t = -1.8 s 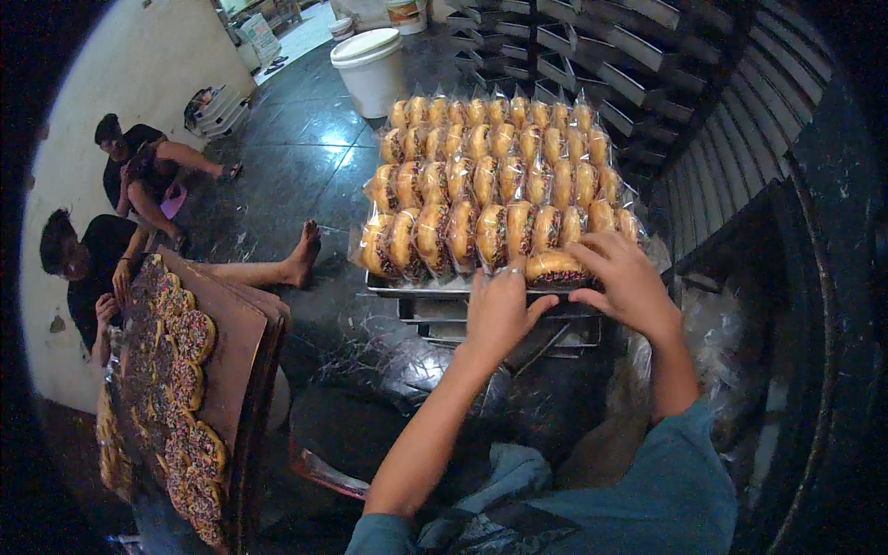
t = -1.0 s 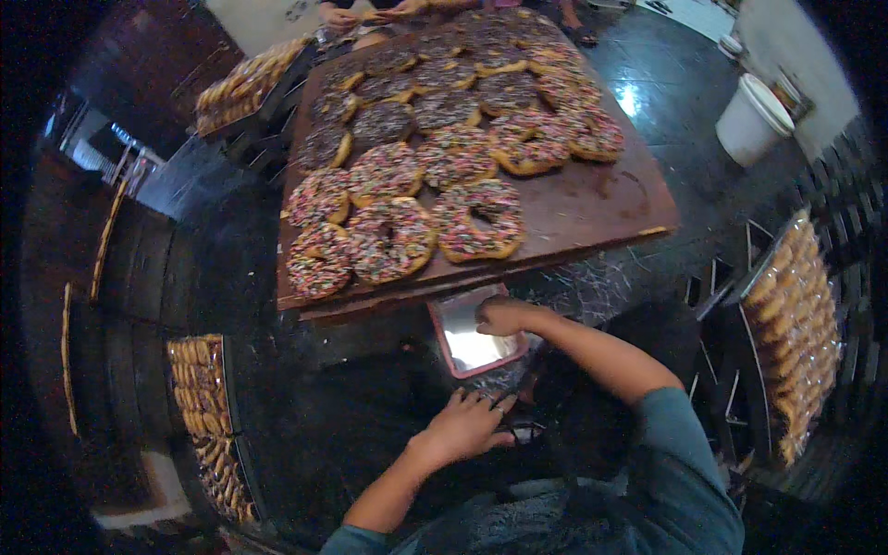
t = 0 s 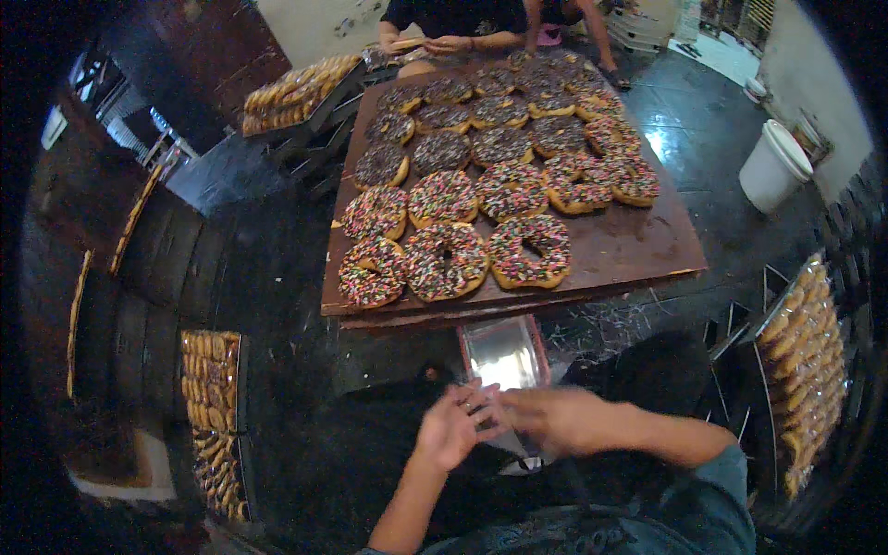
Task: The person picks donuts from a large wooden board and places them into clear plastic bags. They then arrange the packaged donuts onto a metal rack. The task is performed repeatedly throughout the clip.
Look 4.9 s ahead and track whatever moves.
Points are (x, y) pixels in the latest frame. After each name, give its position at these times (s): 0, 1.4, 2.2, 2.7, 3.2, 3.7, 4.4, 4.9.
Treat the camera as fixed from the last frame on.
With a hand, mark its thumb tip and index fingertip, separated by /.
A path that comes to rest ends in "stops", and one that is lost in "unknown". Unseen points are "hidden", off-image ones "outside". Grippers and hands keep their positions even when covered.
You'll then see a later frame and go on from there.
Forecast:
rainbow sprinkle donut: (529, 251) (529, 251) (529, 251) (529, 252) (550, 384) (470, 396) (474, 375) (477, 395)
clear plastic bag: (511, 420) (514, 425) (512, 414) (455, 370) (462, 371) (494, 391) (475, 382) (475, 415)
left hand: (449, 382)/(489, 383) (442, 418)/(480, 368) (424, 394)/(453, 367) (410, 376)/(459, 353) (398, 385)/(435, 351) (382, 399)/(433, 343) (426, 383)/(469, 350) (427, 387)/(491, 364)
right hand: (529, 435)/(500, 414) (495, 463)/(482, 407) (522, 455)/(493, 419) (545, 292)/(574, 196) (578, 400)/(596, 283) (520, 390)/(523, 354) (500, 464)/(491, 447) (588, 403)/(584, 390)

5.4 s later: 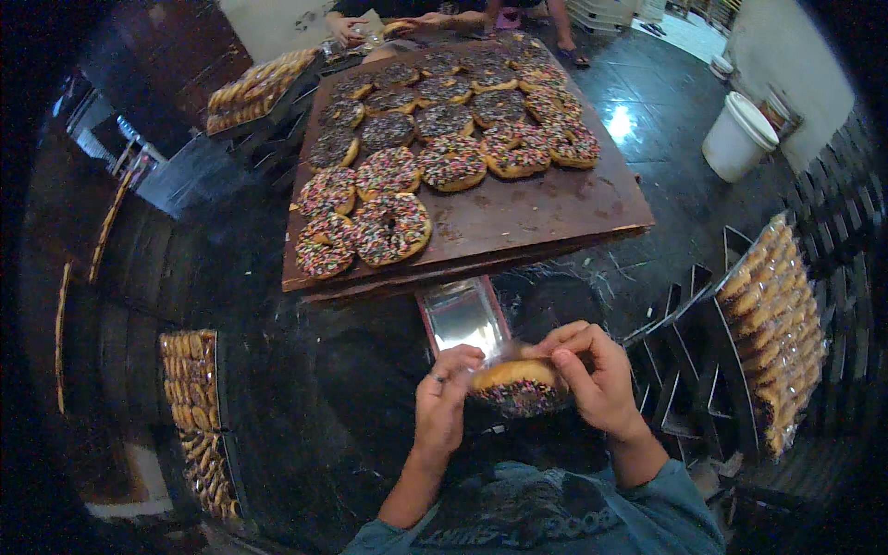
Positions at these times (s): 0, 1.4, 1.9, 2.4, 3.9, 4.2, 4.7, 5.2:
rainbow sprinkle donut: (518, 387) (523, 372) (584, 350) (751, 349) hidden hidden hidden hidden
clear plastic bag: (516, 377) (525, 370) (589, 349) (753, 348) hidden hidden hidden hidden
clear plastic bag: hidden hidden hidden hidden hidden hidden (458, 337) (497, 383)
left hand: (464, 374)/(475, 355) (484, 367)/(482, 375) (582, 416)/(576, 353) (739, 370)/(753, 331) (481, 420)/(476, 375) (475, 421)/(466, 380) (477, 400)/(474, 373) (433, 372)/(434, 307)
right hand: (557, 355)/(559, 357) (565, 378)/(564, 378) (637, 370)/(598, 331) (724, 441)/(690, 407) (459, 317)/(459, 311) (461, 332)/(458, 327) (460, 342)/(451, 342) (514, 433)/(476, 409)

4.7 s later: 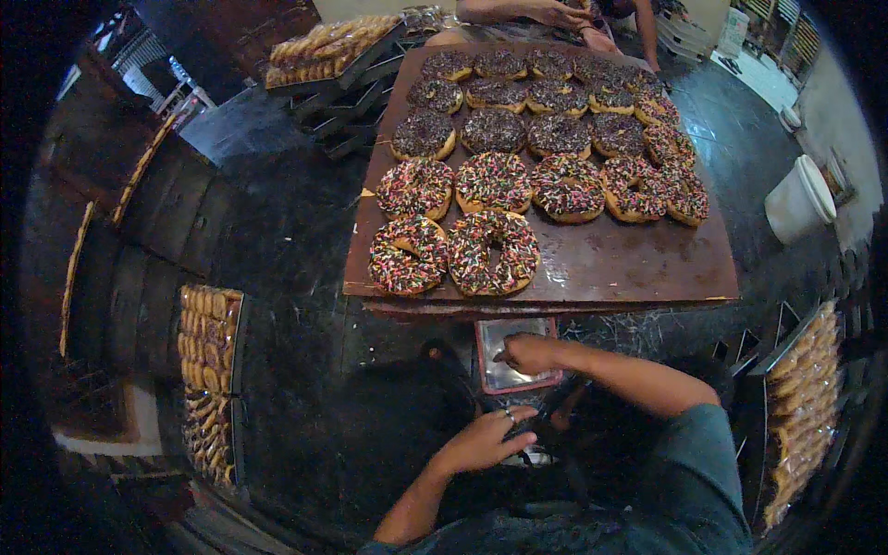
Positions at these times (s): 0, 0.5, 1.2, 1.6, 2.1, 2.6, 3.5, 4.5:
rainbow sprinkle donut: (493, 253) (493, 253) (493, 253) (493, 253) (494, 249) (545, 401) (503, 376) (524, 394)
clear plastic bag: (511, 357) (578, 442) (572, 410) (540, 425) (439, 391) (456, 385) (496, 374) (520, 404)
left hand: (532, 438)/(531, 407) (527, 431)/(531, 352) (451, 495)/(545, 363) (473, 396)/(503, 356) (390, 375)/(440, 352) (386, 386)/(429, 336) (431, 365)/(492, 339) (457, 382)/(529, 362)
right hand: (513, 363)/(502, 360) (574, 485)/(550, 464) (554, 477)/(588, 418) (536, 465)/(525, 421) (512, 286)/(542, 189) (573, 434)/(600, 306) (496, 436)/(483, 418) (593, 434)/(593, 413)

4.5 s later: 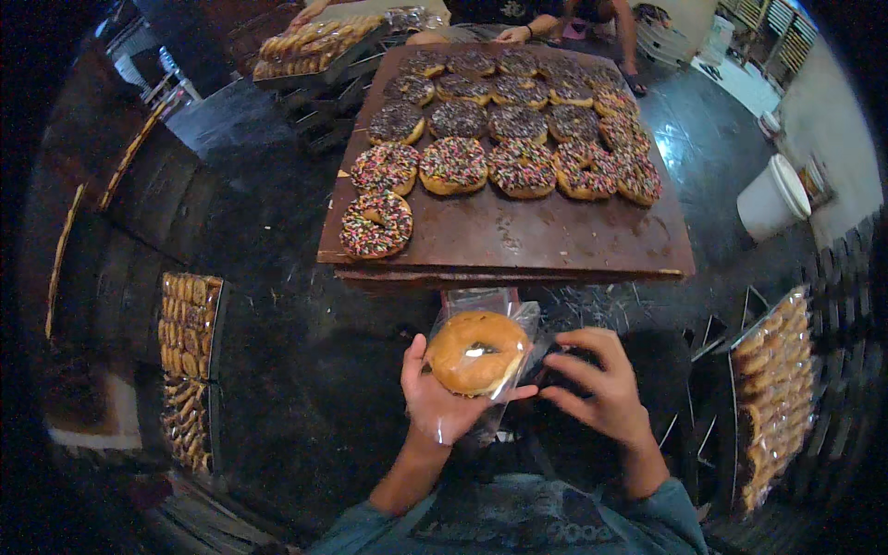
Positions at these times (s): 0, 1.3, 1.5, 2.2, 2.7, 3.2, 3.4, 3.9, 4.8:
rainbow sprinkle donut: (477, 352) (564, 410) (566, 405) (553, 370) (616, 394) (737, 375) (756, 380) (745, 382) (747, 365)
clear plastic bag: (475, 364) (565, 395) (571, 386) (554, 370) (612, 395) (739, 374) (757, 381) (746, 382) (747, 365)
left hand: (416, 341)/(482, 324) (526, 363)/(522, 354) (541, 362)/(535, 346) (501, 371)/(496, 386) (589, 408)/(589, 365) (709, 392)/(727, 347) (729, 380)/(756, 349) (721, 368)/(739, 347) (762, 293)/(760, 286)
right hand: (546, 393)/(543, 369) (600, 370)/(598, 368) (599, 368)/(598, 366) (586, 389)/(587, 395) (636, 409)/(613, 363) (725, 478)/(701, 424) (728, 479)/(711, 442) (739, 476)/(730, 444) (740, 384)/(761, 355)

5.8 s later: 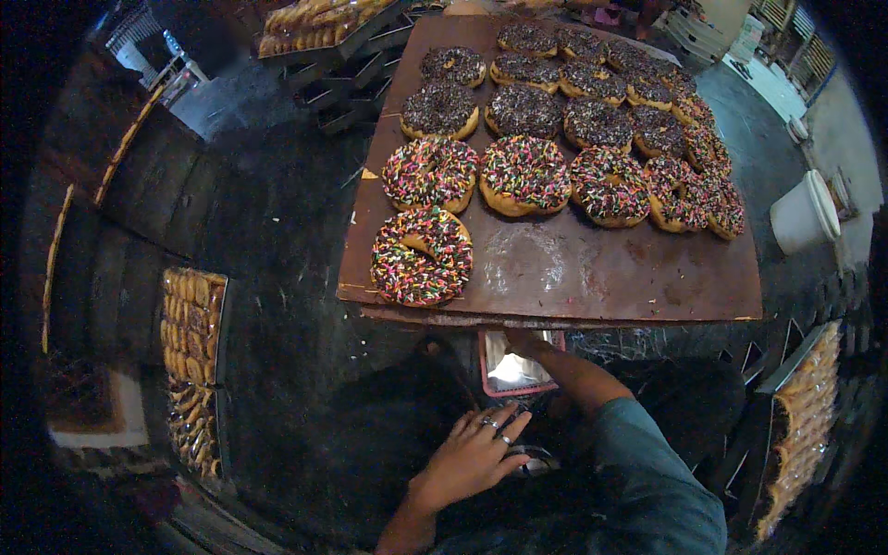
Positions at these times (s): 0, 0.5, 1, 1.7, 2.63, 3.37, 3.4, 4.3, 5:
rainbow sprinkle donut: (422, 257) (422, 257) (422, 257) (422, 257) (510, 420) (490, 404) (490, 405) (509, 417) (624, 476)
clear plastic bag: hidden (533, 431) (590, 491) (373, 434) (483, 399) (476, 407) (478, 411) (499, 435) (620, 462)
left hand: (525, 458)/(524, 413) (480, 398)/(521, 390) (577, 514)/(606, 386) (297, 439)/(315, 392) (375, 400)/(427, 343) (410, 409)/(469, 375) (414, 408)/(472, 373) (450, 410)/(522, 376) (583, 429)/(593, 424)
right hand: (508, 345)/(502, 331) (569, 441)/(536, 423) (563, 515)/(546, 485) (523, 420)/(517, 360) (516, 461)/(551, 338) (484, 456)/(466, 444) (487, 474)/(469, 462) (607, 433)/(607, 411) (672, 448)/(663, 449)

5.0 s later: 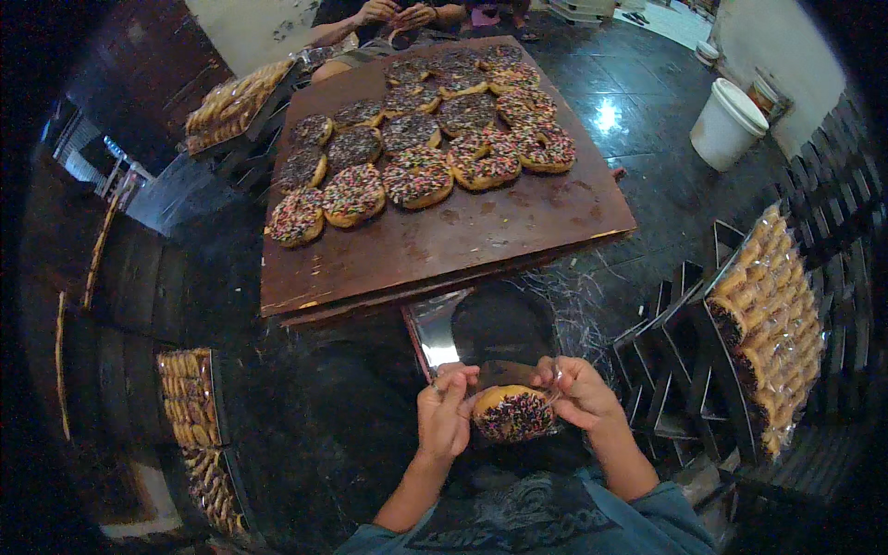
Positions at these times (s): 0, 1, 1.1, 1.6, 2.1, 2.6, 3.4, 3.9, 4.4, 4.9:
rainbow sprinkle donut: (513, 413) (500, 353) (503, 363) (548, 382) (772, 287) hidden hidden hidden (755, 284) (755, 284)
clear plastic bag: (511, 402) (500, 354) (502, 363) (552, 381) (771, 286) hidden hidden hidden (755, 284) (755, 284)
clear plastic bag: hidden hidden hidden hidden hidden hidden hidden (460, 349) (469, 408) (479, 420)
left hand: (462, 378)/(474, 373) (474, 386)/(467, 391) (468, 384)/(458, 391) (505, 398)/(509, 383) (411, 458)/(412, 403) (172, 539)/(114, 479) (171, 458)/(154, 434) (425, 482)/(430, 455) (378, 373)/(409, 342) (420, 429)/(437, 333)
right hand: (562, 379)/(557, 383) (543, 383)/(544, 381) (549, 379)/(552, 383) (625, 416)/(570, 356) (748, 311)/(778, 254) (652, 372)/(652, 307) (451, 346)/(442, 320) (441, 339)/(431, 326) (509, 438)/(463, 427) (476, 468)/(446, 423)

